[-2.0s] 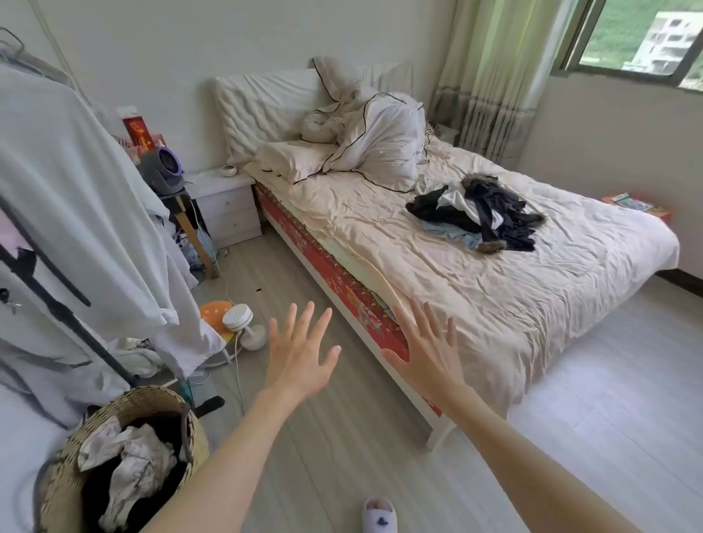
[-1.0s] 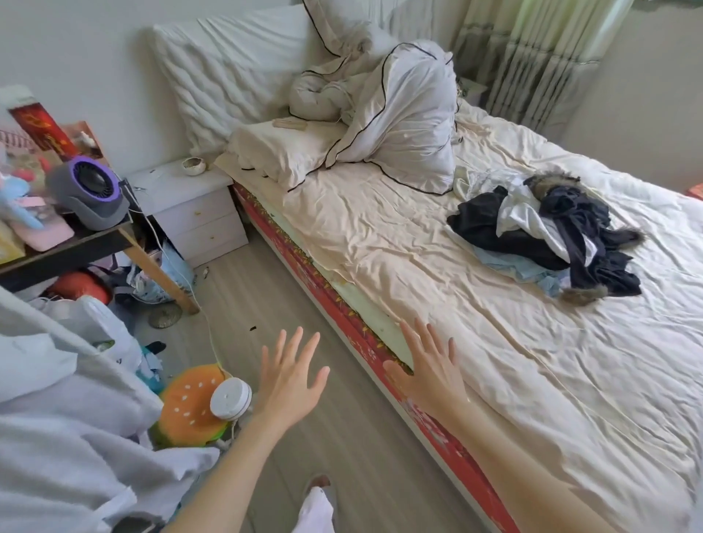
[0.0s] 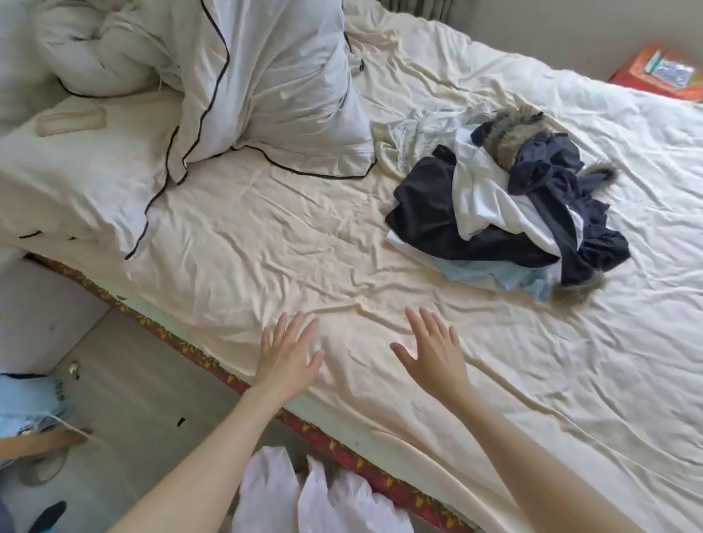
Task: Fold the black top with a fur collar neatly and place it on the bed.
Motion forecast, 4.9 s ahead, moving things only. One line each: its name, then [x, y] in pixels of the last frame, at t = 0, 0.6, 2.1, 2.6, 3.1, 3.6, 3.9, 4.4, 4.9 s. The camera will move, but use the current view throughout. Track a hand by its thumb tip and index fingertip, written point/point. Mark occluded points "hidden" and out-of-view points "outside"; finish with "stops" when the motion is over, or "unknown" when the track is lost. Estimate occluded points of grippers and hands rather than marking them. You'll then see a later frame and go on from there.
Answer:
black top with fur collar: [546, 181] [546, 181] [530, 195] [475, 235] [354, 315] [340, 327] [351, 331] [348, 339] [324, 295]
white shirt: [491, 200] [491, 200] [448, 233] [436, 221] stops
left hand: [320, 344]/[316, 312] [373, 295]/[374, 268] [423, 278]/[427, 261] [407, 276]/[409, 274] [262, 318]/[262, 316] [273, 308]/[270, 280] [293, 306]/[297, 303] [293, 319]/[298, 317] [316, 228]/[332, 197]
right hand: [393, 340]/[410, 304] [468, 233]/[486, 214] [491, 209]/[492, 203] [410, 303]/[404, 302] [350, 292]/[348, 286] [352, 294]/[367, 273] [365, 329]/[375, 333] [376, 314]/[376, 320] [342, 225]/[333, 216]

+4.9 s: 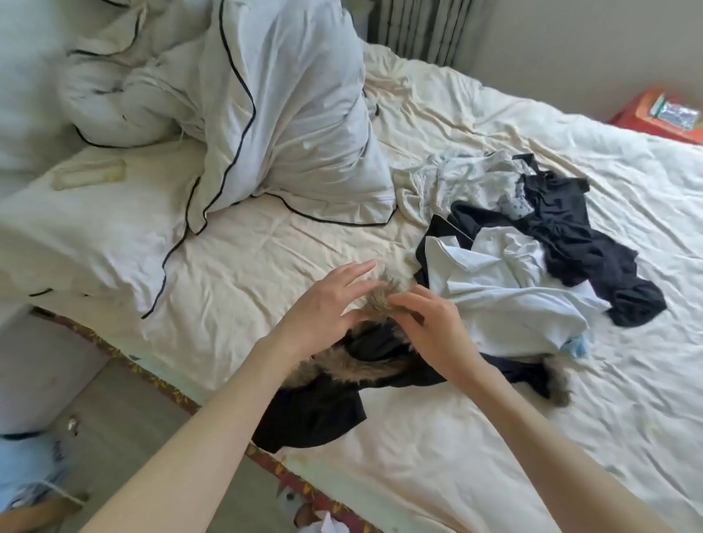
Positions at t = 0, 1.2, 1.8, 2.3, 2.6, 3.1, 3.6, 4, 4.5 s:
black top with fur collar: [357, 363] [166, 272] [194, 296] [107, 295] [98, 300] [155, 288] [111, 293] [139, 270] [217, 364]
left hand: [365, 311]/[381, 277] outside outside outside unknown
right hand: [395, 310]/[385, 299] [233, 61]/[226, 67] [243, 5]/[307, 29] [191, 18]/[295, 88] [189, 89]/[223, 19] outside/[296, 18] [150, 101]/outside [278, 31]/[288, 44] [345, 270]/[328, 268]

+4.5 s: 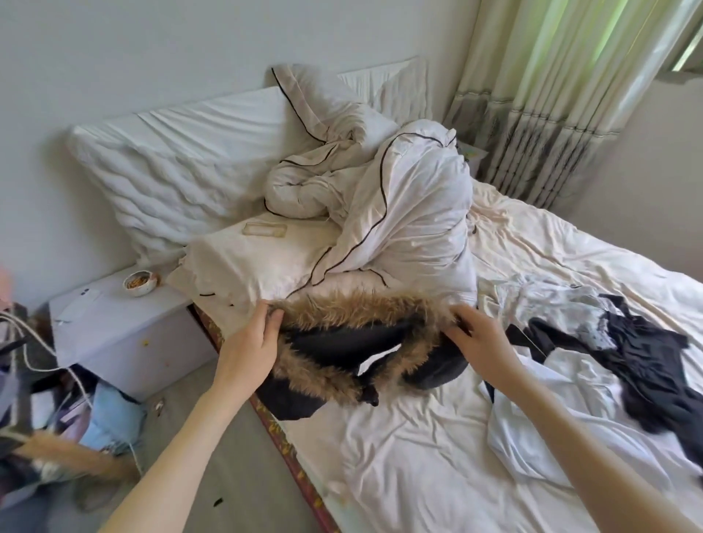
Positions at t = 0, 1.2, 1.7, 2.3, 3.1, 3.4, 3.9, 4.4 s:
black top with fur collar: [357, 352] [351, 362] [359, 356] [359, 366] [357, 349] [358, 355] [357, 356] [355, 361]
left hand: [278, 308]/[282, 308] [318, 281]/[309, 279] [339, 280]/[329, 278] [315, 310]/[314, 305] [315, 288]/[314, 288] [324, 289]/[324, 292] [312, 306]/[306, 304] [283, 342]/[278, 339]
right hand: [443, 323]/[434, 318] [397, 299]/[410, 305] [392, 294]/[400, 297] [403, 316]/[407, 320] [409, 302]/[408, 300] [394, 299]/[394, 297] [403, 316]/[412, 311] [396, 399]/[398, 393]

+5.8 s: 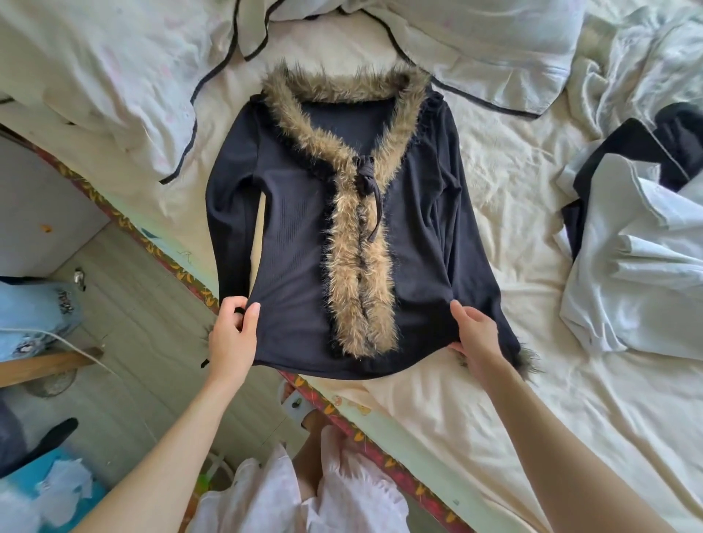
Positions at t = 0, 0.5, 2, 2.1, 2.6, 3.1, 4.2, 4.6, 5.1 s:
black top with fur collar: [357, 231] [358, 231] [375, 211] [376, 211] [352, 228] [356, 223] [349, 222] [348, 225] [353, 220]
left hand: [254, 302]/[250, 299] [264, 319]/[253, 303] [370, 209]/[374, 211] [360, 207]/[370, 209] [377, 275]/[375, 276] [371, 251]/[369, 260] [287, 293]/[285, 296] [291, 284]/[287, 276] [389, 173]/[394, 170]
right hand: [454, 299]/[446, 322] [452, 301]/[474, 319] [540, 171]/[537, 192] [469, 201]/[472, 215] [447, 283]/[458, 265] [372, 351]/[360, 333] [385, 264]/[384, 270] [424, 204]/[417, 213] [449, 192]/[443, 191]

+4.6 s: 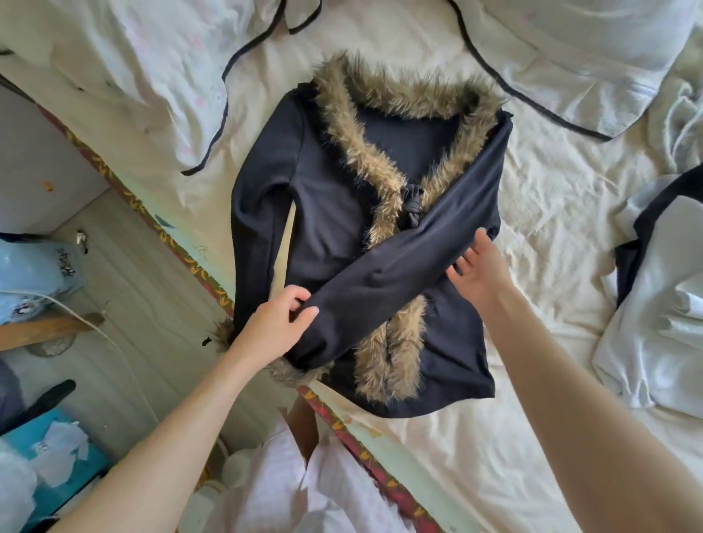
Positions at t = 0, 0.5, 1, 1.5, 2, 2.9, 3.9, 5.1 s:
black top with fur collar: [384, 242] [390, 237] [396, 233] [394, 228] [390, 235] [386, 240] [384, 239] [372, 238]
left hand: [318, 304]/[312, 291] [442, 194]/[446, 188] [505, 124]/[496, 136] [495, 136]/[495, 125] [360, 266]/[352, 256] [340, 269]/[341, 261] [252, 256]/[239, 245] [234, 238]/[245, 232]
right hand: [471, 229]/[458, 234] [499, 217]/[494, 217] [504, 221]/[497, 217] [495, 226]/[478, 222] [409, 315]/[398, 311] [389, 303]/[378, 300] [311, 288]/[325, 244] [276, 177]/[270, 179]

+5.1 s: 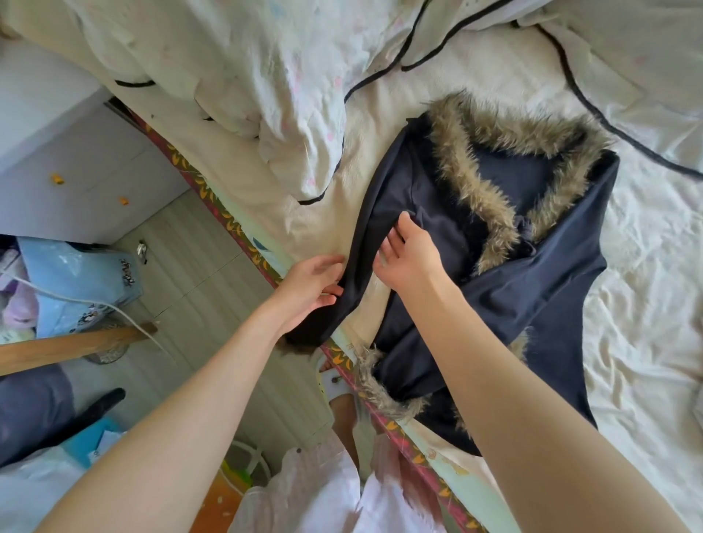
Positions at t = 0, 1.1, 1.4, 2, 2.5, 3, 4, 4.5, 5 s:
black top with fur collar: [489, 275] [494, 267] [495, 268] [507, 275] [492, 276] [515, 287] [503, 277] [501, 280] [509, 288]
left hand: [342, 267]/[348, 260] [275, 167]/[267, 199] [274, 168]/[267, 195] [451, 243]/[462, 217] [349, 304]/[339, 289] [496, 365]/[487, 380] [476, 299]/[455, 303] [472, 327]/[457, 327] [482, 355]/[487, 350]
right hand: [393, 210]/[382, 211] [384, 213]/[373, 209] [367, 213]/[365, 213] [467, 303]/[460, 291] [442, 342]/[461, 303] [577, 385]/[526, 381] [597, 375]/[587, 386] [594, 417]/[585, 403] [599, 421]/[602, 420]

